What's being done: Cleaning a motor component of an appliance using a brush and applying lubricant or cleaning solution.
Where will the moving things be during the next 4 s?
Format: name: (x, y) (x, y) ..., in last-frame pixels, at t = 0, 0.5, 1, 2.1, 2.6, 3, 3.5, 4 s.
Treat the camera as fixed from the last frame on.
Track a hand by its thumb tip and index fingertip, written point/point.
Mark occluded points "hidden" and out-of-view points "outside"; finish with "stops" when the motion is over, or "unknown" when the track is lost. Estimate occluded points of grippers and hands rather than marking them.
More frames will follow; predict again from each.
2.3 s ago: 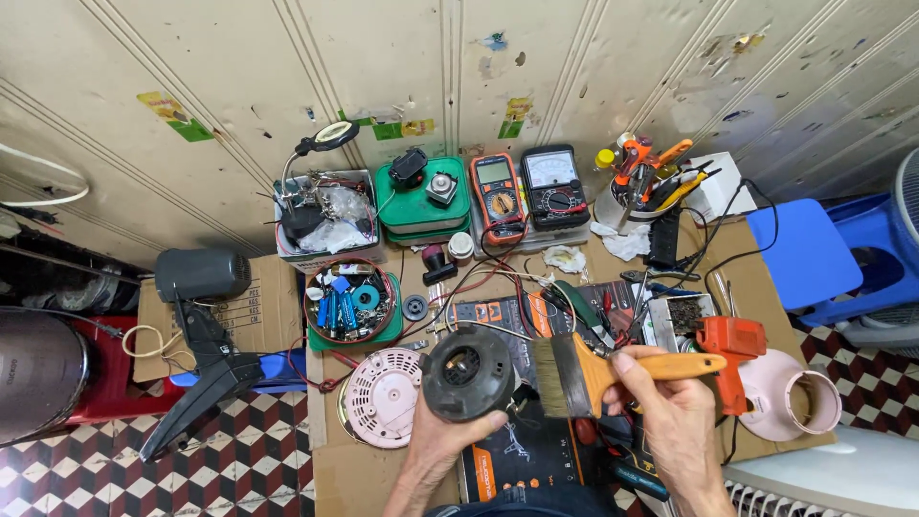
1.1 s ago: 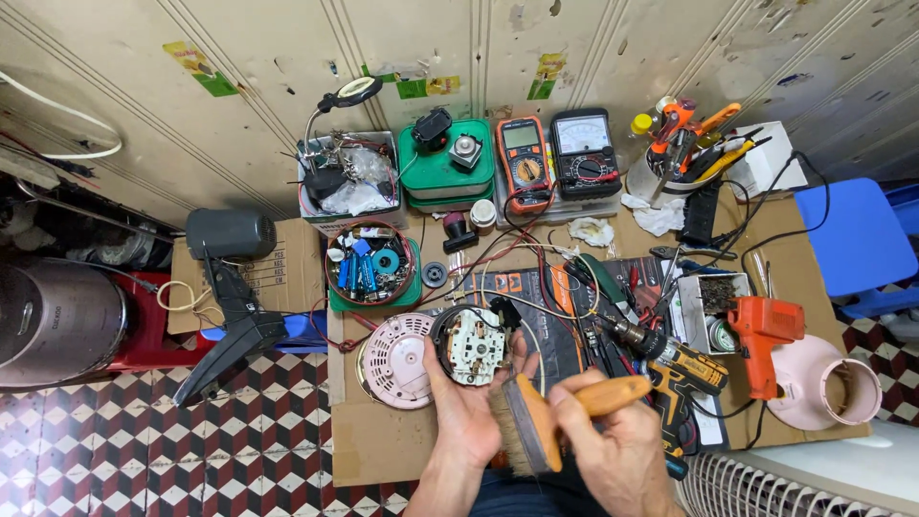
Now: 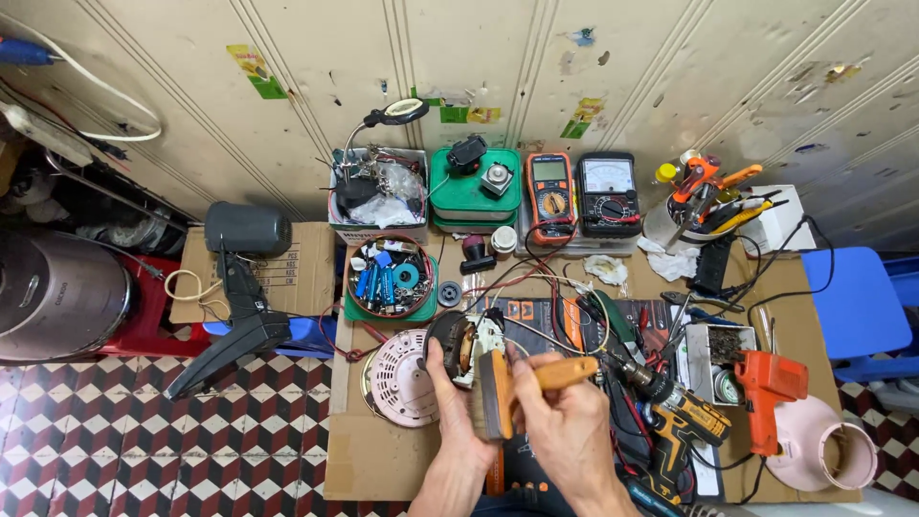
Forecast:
paintbrush with orange wooden handle: (524, 386) (548, 336) (548, 381) (502, 421) (527, 354) (541, 340) (547, 412) (570, 368)
left hand: (428, 344)/(500, 343) (437, 344)/(481, 337) (416, 338)/(486, 323) (419, 339)/(492, 335) (420, 339)/(491, 335) (419, 342)/(496, 343) stops
right hand: (520, 368)/(515, 378) (555, 323)/(548, 325) (552, 369)/(543, 375) (497, 439)/(495, 417) (536, 379)/(540, 355) (552, 362)/(558, 350) (543, 416)/(552, 418) (574, 354)/(567, 359)

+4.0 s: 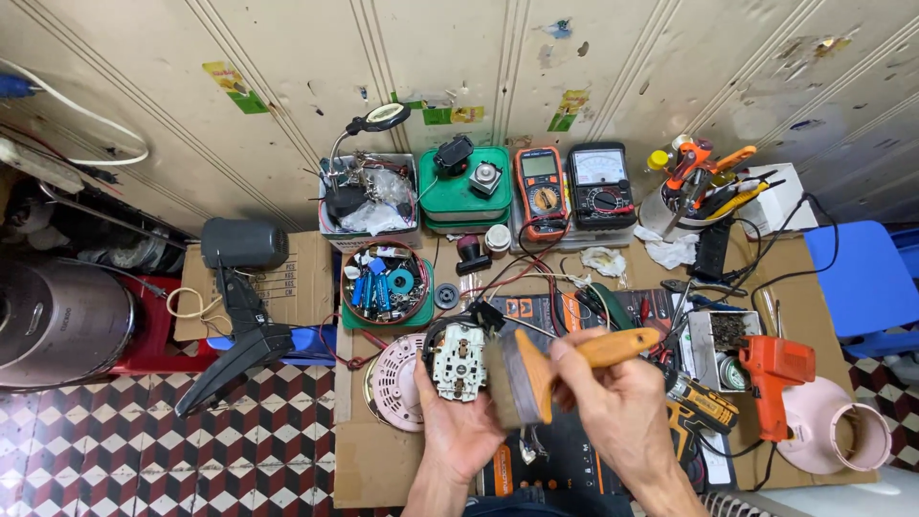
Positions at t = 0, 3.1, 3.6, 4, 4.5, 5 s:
black and silver electric motor: (458, 358) hidden hidden hidden (434, 362) (433, 376)
paintbrush with orange wooden handle: (557, 366) hidden hidden hidden (581, 380) (581, 380)
clear oil bottle with white needle cap: (678, 152) (678, 152) (672, 139) (693, 143) (581, 312) (544, 376)
right hand: (560, 352)/(555, 357) (692, 138)/(696, 132) (678, 130)/(682, 130) (713, 127)/(716, 126) (624, 303)/(622, 292) (552, 385)/(565, 361)

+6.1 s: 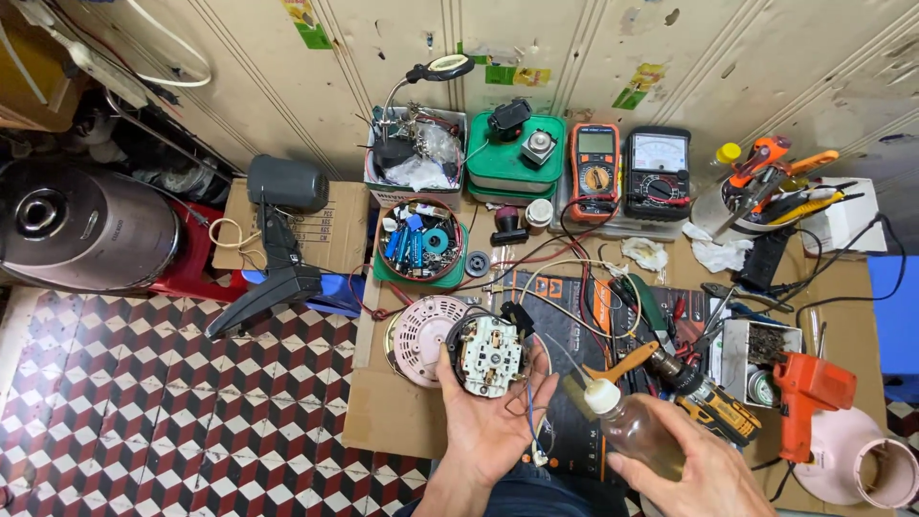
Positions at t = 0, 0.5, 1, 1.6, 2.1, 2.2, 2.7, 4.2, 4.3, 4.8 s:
clear oil bottle with white needle cap: (638, 431) (634, 434) (618, 422) (615, 414) (619, 413) (619, 413) (618, 414) (604, 411) (604, 411) (607, 418)
right hand: (611, 458)/(634, 394) (622, 471)/(643, 387) (613, 455)/(627, 379) (614, 446)/(618, 378) (619, 444)/(623, 383) (620, 443)/(624, 384) (621, 448)/(623, 383) (604, 444)/(612, 378) stops

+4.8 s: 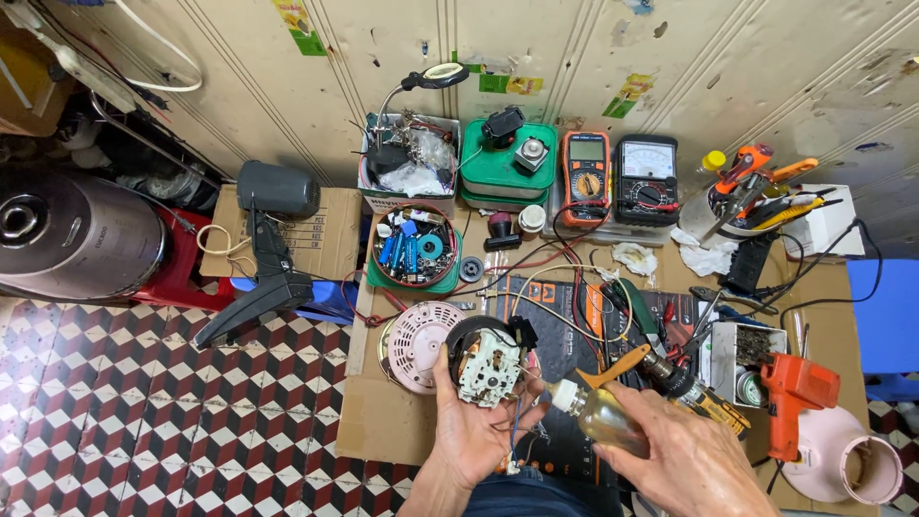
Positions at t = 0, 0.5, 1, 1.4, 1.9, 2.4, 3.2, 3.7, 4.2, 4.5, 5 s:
clear oil bottle with white needle cap: (603, 418) (605, 419) (604, 420) (604, 419) (605, 419) (605, 418) (599, 417) (599, 415) (597, 412) (608, 419) (580, 452)
right hand: (601, 450)/(610, 381) (602, 452)/(612, 382) (598, 451)/(606, 385) (601, 451)/(612, 384) (599, 451)/(609, 389) (601, 451)/(614, 386) (595, 448)/(606, 387) (593, 446)/(603, 388) (595, 445)/(605, 389) (599, 452)/(618, 384) (572, 485)/(587, 409)

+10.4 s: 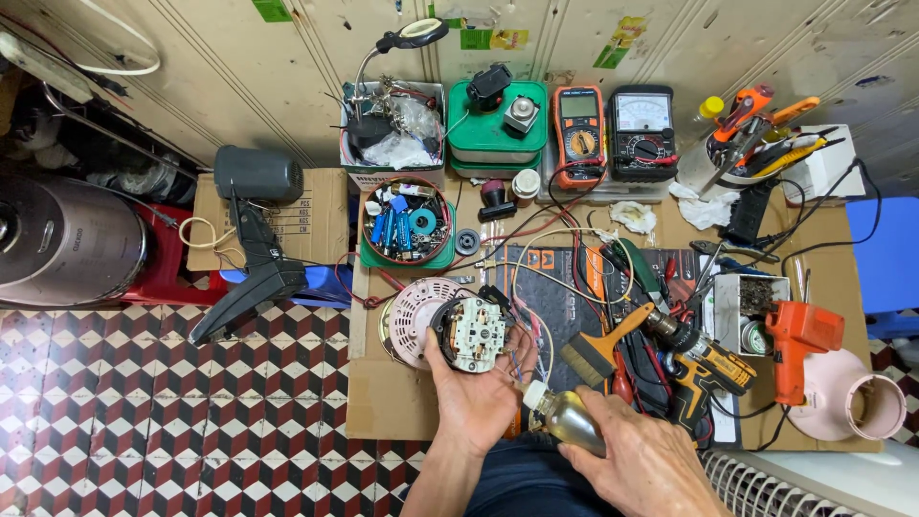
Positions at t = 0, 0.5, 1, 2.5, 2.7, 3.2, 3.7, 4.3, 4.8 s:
clear oil bottle with white needle cap: (570, 421) (594, 417) (592, 406) (581, 404) stops
right hand: (569, 452)/(581, 393) (582, 453)/(607, 375) (584, 440)/(603, 366) (583, 435)/(591, 369) (584, 435)/(593, 368) (585, 433)/(595, 368) (584, 433)/(595, 367) (584, 435)/(595, 370) (585, 436)/(597, 375)

